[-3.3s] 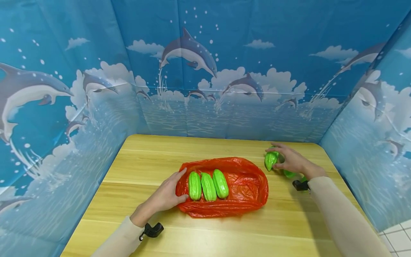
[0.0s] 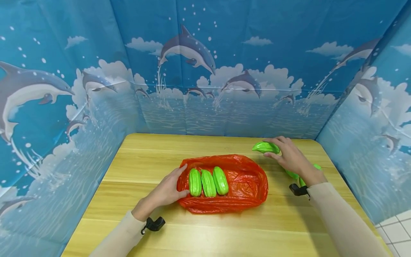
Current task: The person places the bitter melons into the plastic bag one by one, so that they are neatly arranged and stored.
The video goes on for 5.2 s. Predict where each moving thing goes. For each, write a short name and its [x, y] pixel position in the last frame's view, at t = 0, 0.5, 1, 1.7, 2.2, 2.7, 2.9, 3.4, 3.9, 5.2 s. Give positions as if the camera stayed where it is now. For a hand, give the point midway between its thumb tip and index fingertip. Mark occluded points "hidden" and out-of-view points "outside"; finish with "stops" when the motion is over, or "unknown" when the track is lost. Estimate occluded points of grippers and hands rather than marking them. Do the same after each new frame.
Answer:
green bitter melon: [266, 148] [268, 149] [267, 152] [259, 158] [252, 163] [246, 170] [243, 172] [240, 176] [237, 178] [239, 183]
right hand: [270, 148] [272, 149] [271, 152] [263, 156] [256, 159] [249, 165] [246, 165] [243, 168] [238, 171] [248, 168]

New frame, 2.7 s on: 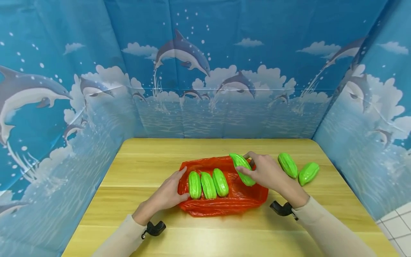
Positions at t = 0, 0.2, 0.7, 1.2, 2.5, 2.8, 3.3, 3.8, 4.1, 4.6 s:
green bitter melon: [243, 169] [241, 171] [238, 176] [235, 178] [237, 183] stops
right hand: [246, 164] [243, 165] [240, 168] [236, 171] [245, 168] [259, 157] [282, 154] [288, 160] [288, 161] [284, 160]

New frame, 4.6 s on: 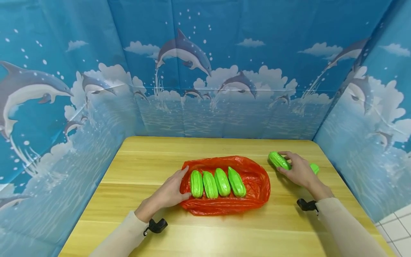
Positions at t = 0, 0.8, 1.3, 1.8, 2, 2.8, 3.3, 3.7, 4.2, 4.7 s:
green bitter melon: [280, 162] [279, 156] [278, 153] [275, 150] [272, 150] [261, 157] [258, 159] [253, 166] [246, 171] [231, 176]
right hand: [284, 160] [284, 154] [285, 153] [284, 148] [282, 147] [271, 148] [266, 149] [258, 157] [247, 160] [231, 164]

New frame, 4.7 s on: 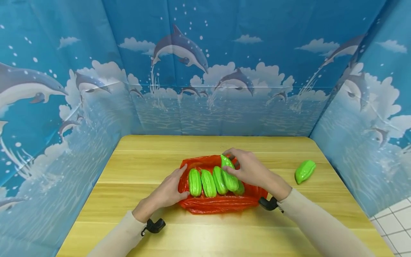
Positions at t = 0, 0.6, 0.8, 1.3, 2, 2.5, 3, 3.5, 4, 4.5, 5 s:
green bitter melon: [229, 173] [219, 178] [218, 179] stops
right hand: [229, 162] [218, 167] [217, 169] [219, 168] [226, 166] [234, 163] [252, 157] [272, 158] [293, 164] [304, 171] [305, 174]

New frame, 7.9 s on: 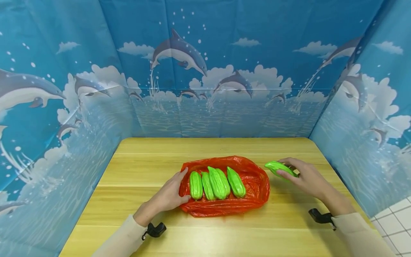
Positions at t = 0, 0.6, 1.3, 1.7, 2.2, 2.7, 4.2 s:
green bitter melon: [281, 170] [272, 170] [255, 169] [245, 170] [236, 176] [234, 178] [232, 182]
right hand: [283, 168] [274, 164] [257, 163] [248, 164] [240, 168] [237, 170] [235, 173]

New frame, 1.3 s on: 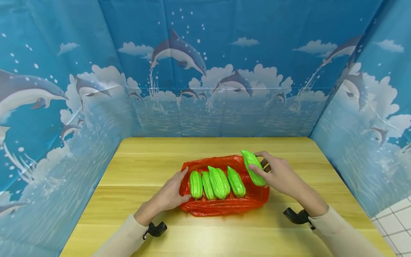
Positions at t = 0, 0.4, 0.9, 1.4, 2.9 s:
green bitter melon: [254, 168] [245, 170] [236, 176] [234, 177] [231, 182]
right hand: [256, 162] [247, 164] [240, 168] [237, 169] [235, 173]

